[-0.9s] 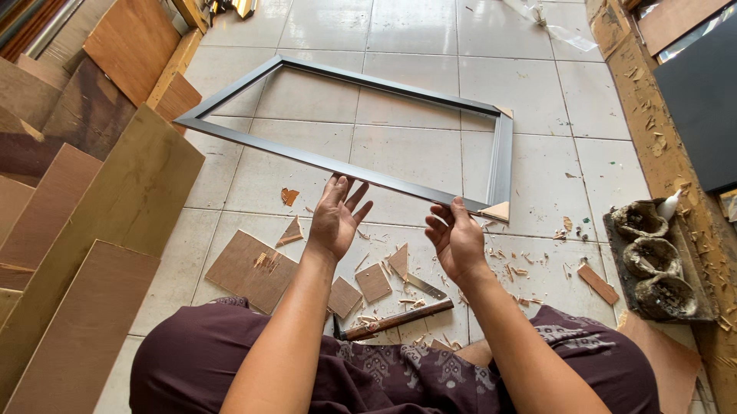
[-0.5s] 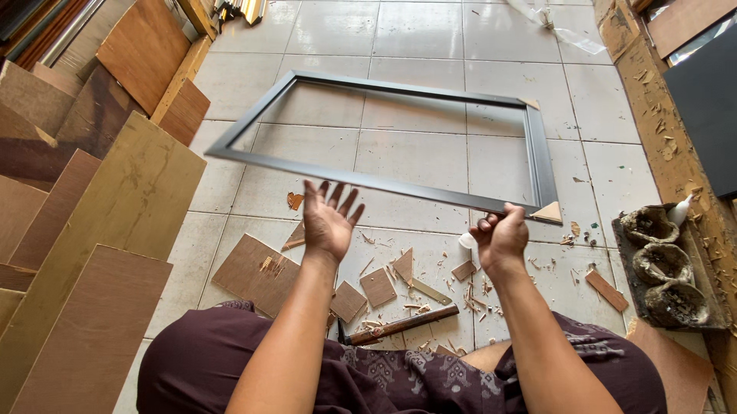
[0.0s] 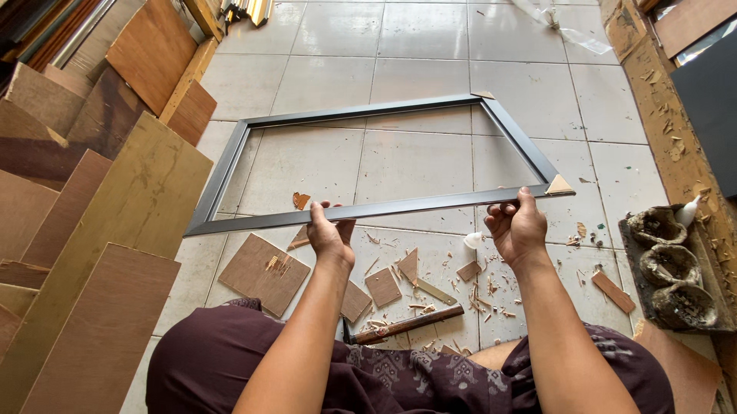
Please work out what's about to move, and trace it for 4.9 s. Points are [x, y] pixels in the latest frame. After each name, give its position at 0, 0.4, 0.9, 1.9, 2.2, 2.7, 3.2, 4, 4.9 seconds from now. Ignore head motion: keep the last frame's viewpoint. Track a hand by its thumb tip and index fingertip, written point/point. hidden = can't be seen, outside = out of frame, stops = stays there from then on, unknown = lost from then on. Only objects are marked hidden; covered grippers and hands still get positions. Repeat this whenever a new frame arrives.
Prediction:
dark gray picture frame: [374, 161] [425, 159] [433, 138] stops
flat metal blade: [436, 293] [436, 293] [436, 293] [436, 293] [419, 298] [406, 281] [448, 271] [448, 273] [469, 272]
small plywood square: [355, 302] [355, 302] [355, 302] hidden hidden [348, 290] [399, 280] hidden [403, 362]
left hand: [313, 202]/[324, 205] [439, 221]/[431, 215] [407, 221]/[418, 231] [377, 270]/[376, 243] [372, 289]/[367, 279] [355, 254]/[346, 241] [383, 256]/[380, 242] [392, 269]/[398, 260] [450, 348]/[461, 329]
right hand: [522, 192]/[502, 191] [441, 194]/[424, 197] [411, 216]/[408, 222] [414, 264]/[417, 255] [423, 298]/[424, 283] [407, 274]/[409, 275] [444, 255]/[445, 262] [448, 262]/[451, 266] [463, 275]/[470, 273]

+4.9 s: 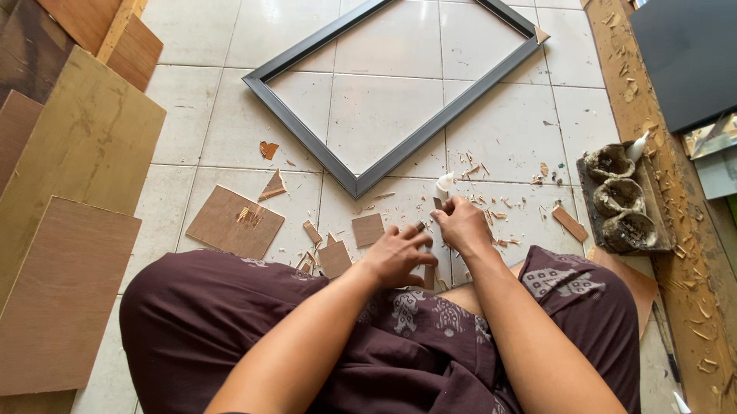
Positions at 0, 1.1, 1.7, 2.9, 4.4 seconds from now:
flat metal blade: [439, 206] [402, 230] [371, 243] [397, 210] [426, 213]
pointed plywood scrap: [334, 258] [339, 227] [348, 217] [356, 236] [379, 225]
left hand: [422, 283]/[432, 265] [336, 242]/[333, 218] [336, 203]/[337, 213] [345, 248]/[349, 233] [379, 282]/[381, 253]
right hand: [433, 215]/[439, 214] [406, 238]/[404, 233] [378, 248]/[371, 245] [398, 219]/[396, 213] [425, 223]/[428, 214]

